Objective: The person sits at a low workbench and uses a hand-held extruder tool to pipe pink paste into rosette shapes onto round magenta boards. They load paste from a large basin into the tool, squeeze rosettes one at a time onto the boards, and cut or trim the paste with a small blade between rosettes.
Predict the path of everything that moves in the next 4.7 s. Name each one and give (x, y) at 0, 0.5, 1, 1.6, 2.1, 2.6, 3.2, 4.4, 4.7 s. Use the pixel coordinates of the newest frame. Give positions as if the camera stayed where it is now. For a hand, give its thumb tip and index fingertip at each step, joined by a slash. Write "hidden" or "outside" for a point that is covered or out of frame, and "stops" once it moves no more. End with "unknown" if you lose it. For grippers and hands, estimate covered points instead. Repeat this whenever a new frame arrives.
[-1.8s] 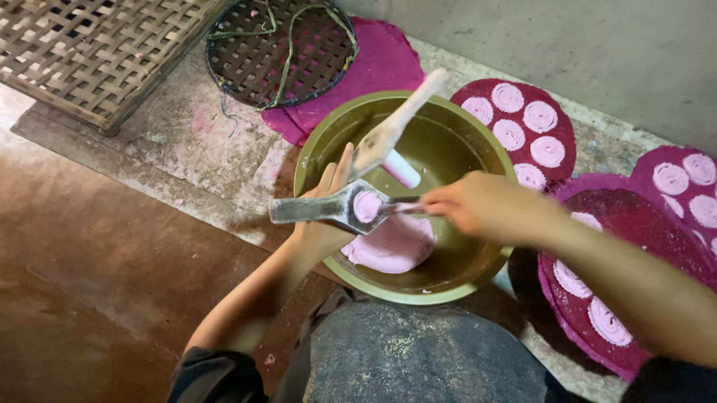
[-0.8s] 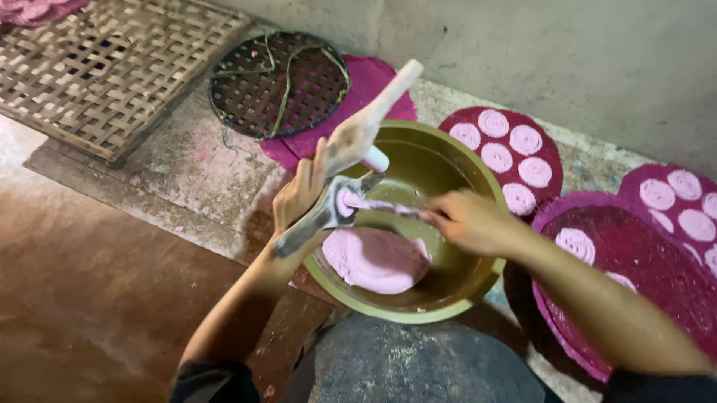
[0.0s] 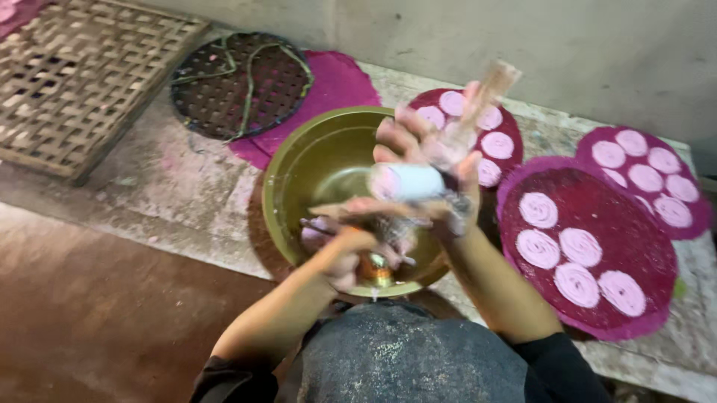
metal extruder body with orange barrel: (383, 233) (502, 278) (634, 282) outside (645, 286) (707, 301) outside (618, 291) (627, 294)
wooden extruder plunger with white piston: (448, 162) (571, 319) outside outside outside outside outside (675, 289) (682, 292)
round tray with magenta mesh mats: (587, 249) (587, 249) (587, 249) (569, 245) (632, 245) (606, 249) (574, 254) (621, 273) (621, 273)
left hand: (376, 250)/(385, 222) (512, 309)/(513, 276) (639, 301)/(625, 261) (504, 228)/(509, 195) (634, 191)/(670, 189) (565, 221)/(545, 189) (511, 244)/(507, 215) (582, 220)/(590, 212) (573, 215)/(585, 219)
right hand: (485, 171)/(445, 122) (577, 333)/(602, 295) outside/(653, 313) outside outside/(676, 334) outside outside (710, 324)/(672, 364) outside/(692, 375)

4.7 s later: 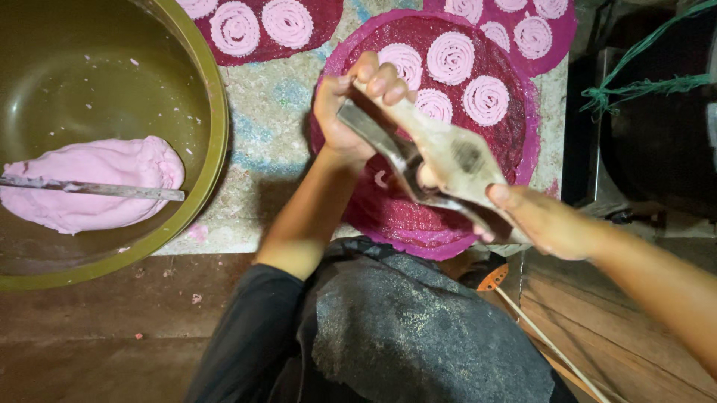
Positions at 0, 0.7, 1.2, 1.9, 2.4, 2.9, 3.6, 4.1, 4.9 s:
metal extruder body with orange barrel: (412, 170) (401, 161) (400, 158) (431, 143) (394, 136) (384, 131) (434, 138) (489, 161) (494, 169)
wooden extruder plunger with white piston: (464, 158) (454, 143) (450, 140) (486, 124) (448, 122) (436, 116) (488, 144) (538, 177) (541, 184)
left hand: (344, 78)/(360, 80) (320, 39)/(346, 47) (319, 29)/(345, 41) (365, 6)/(395, 21) outside/(350, 3) (345, 146)/(332, 112) (348, 143)/(347, 132) (351, 135)/(348, 134) (357, 203)/(354, 200)
right hand: (497, 188)/(477, 232) (493, 182)/(472, 224) (487, 177)/(465, 218) (517, 168)/(489, 204) (486, 163)/(448, 188) (472, 160)/(436, 177) (514, 194)/(448, 178) (553, 230)/(477, 194) (551, 237)/(481, 196)

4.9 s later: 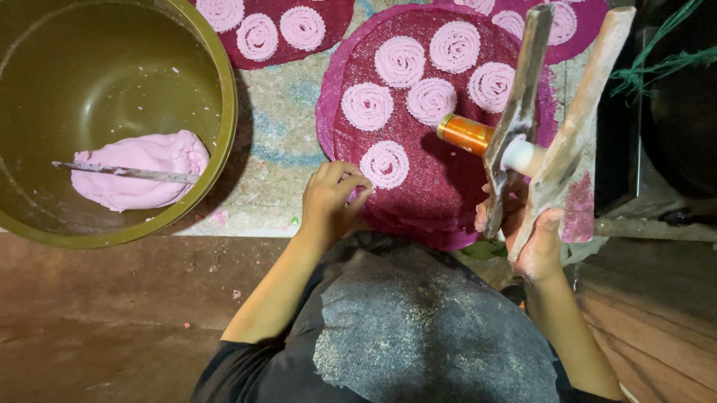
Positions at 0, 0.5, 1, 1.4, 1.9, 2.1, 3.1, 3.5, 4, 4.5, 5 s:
metal extruder body with orange barrel: (504, 150) (514, 155) (480, 166) (534, 149) (581, 122) (602, 127) (410, 147) (410, 141) (403, 135) (404, 132) (421, 130)
wooden extruder plunger with white piston: (557, 163) (562, 170) (534, 159) (612, 160) (661, 140) (684, 151) (450, 121) (448, 117) (448, 108) (446, 105) (463, 102)
pink paste rosette: (383, 165) (383, 165) (383, 165) (398, 167) (451, 165) (457, 163) hidden hidden hidden hidden hidden
left hand: (368, 190)/(364, 187) (353, 174)/(363, 167) (408, 75)/(450, 68) (398, 182)/(399, 154) (436, 181)/(452, 169) (452, 167)/(473, 155) (321, 56)/(359, 67) (323, 53)/(358, 67) (304, 31)/(347, 44) (307, 25)/(349, 41) (335, 24)/(370, 43)
right hand: (565, 218)/(496, 182) (571, 218)/(508, 181) (562, 194)/(531, 222) (630, 202)/(533, 188) (672, 192)/(553, 183) (687, 208)/(568, 183) (486, 150)/(488, 194) (484, 147)/(489, 183) (486, 141)/(487, 177) (487, 134)/(484, 172) (500, 136)/(502, 172)

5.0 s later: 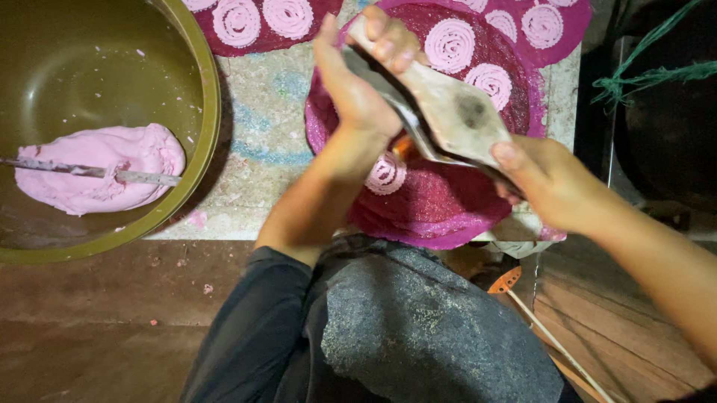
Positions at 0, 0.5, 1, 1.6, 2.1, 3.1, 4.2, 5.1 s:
metal extruder body with orange barrel: (420, 137) (434, 164) (467, 182) (440, 189) (214, 162) (213, 167) (18, 258) (339, 126)
wooden extruder plunger with white piston: (465, 111) (472, 142) (511, 175) (486, 187) (210, 116) (209, 123) outside (379, 100)
pink paste rosette: (384, 174) (384, 174) (384, 174) (384, 174) (384, 174) (386, 175) outside hidden
left hand: (332, 17)/(371, 41) (348, 51)/(381, 76) (338, 95)/(366, 90) (405, 205)/(410, 173) (269, 152)/(258, 139) (267, 156)/(260, 153) (30, 182)/(14, 175) (215, 23)/outside
right hand: (500, 147)/(496, 181) (508, 171)/(508, 210) (554, 216)/(530, 239) (520, 233)/(497, 249) (402, 224)/(405, 218) (419, 212)/(416, 207) (429, 28)/outside (447, 123)/(424, 156)

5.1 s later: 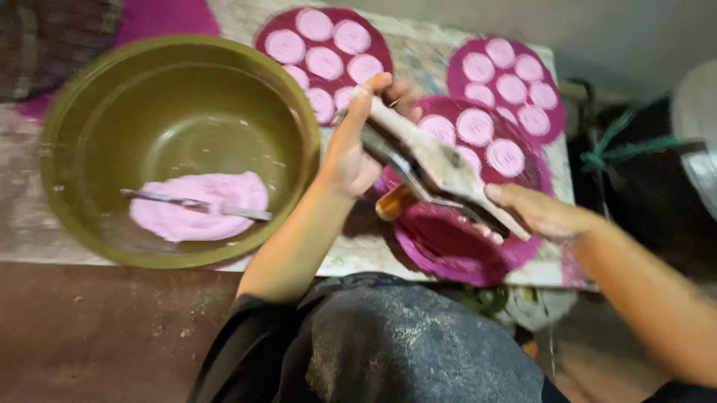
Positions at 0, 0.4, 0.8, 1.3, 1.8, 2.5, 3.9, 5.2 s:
metal extruder body with orange barrel: (412, 181) (435, 197) (438, 192) (439, 189) (438, 189) (448, 212) (478, 222) (433, 249)
wooden extruder plunger with white piston: (446, 162) (454, 181) (460, 176) (463, 171) (459, 172) (471, 200) (497, 220) (460, 233)
left hand: (364, 103)/(386, 83) (392, 111)/(398, 131) (398, 104)/(403, 126) (402, 93)/(405, 116) (402, 95)/(403, 116) (416, 126)/(415, 144) (435, 213)/(428, 190) (465, 273)/(486, 253)
right hand: (488, 184)/(466, 213) (479, 204)/(478, 229) (487, 199)/(488, 222) (493, 193)/(485, 215) (492, 193)/(489, 225) (501, 216)/(500, 249) (513, 252)/(486, 273) (491, 285)/(524, 253)

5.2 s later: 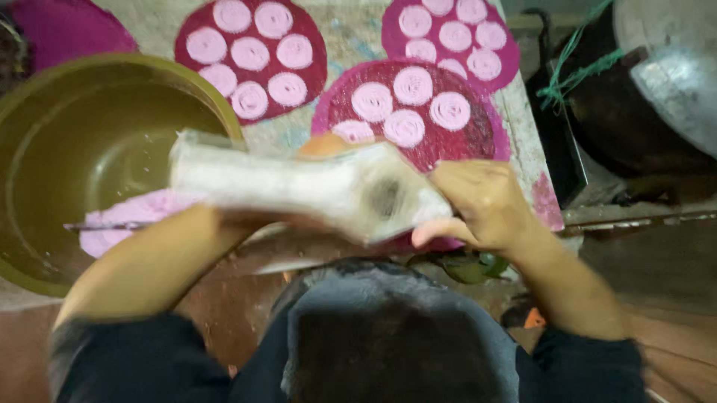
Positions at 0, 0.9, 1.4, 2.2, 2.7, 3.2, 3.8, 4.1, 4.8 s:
metal extruder body with orange barrel: (347, 218) (110, 236) (107, 219) (69, 199) (19, 231) (23, 235) (22, 236) (18, 234) (16, 233)
wooden extruder plunger with white piston: (375, 196) (179, 214) (84, 157) (46, 127) outside outside outside outside outside
thin metal blade: (118, 226) (118, 226) (118, 226) (143, 220) (159, 217) (158, 216) (147, 219) (165, 216) (154, 191)
pink paste rosette: (374, 182) (374, 182) (371, 181) (60, 192) (24, 224) (28, 229) (27, 230) (24, 228) (21, 227)
left hand: (383, 236)/(404, 212) (114, 259)/(153, 245) (129, 214)/(138, 208) (102, 200)/(57, 166) (47, 207)/outside (42, 204)/outside (41, 204)/outside (41, 205)/outside (40, 203)/outside
right hand: (416, 242)/(449, 203) (235, 182)/(223, 171) (355, 188)/(386, 170) (115, 201)/(61, 195) (189, 202)/(189, 190) (182, 215)/(165, 209) (174, 228)/(159, 236) (173, 214)/(175, 209) (167, 183)/(168, 182)

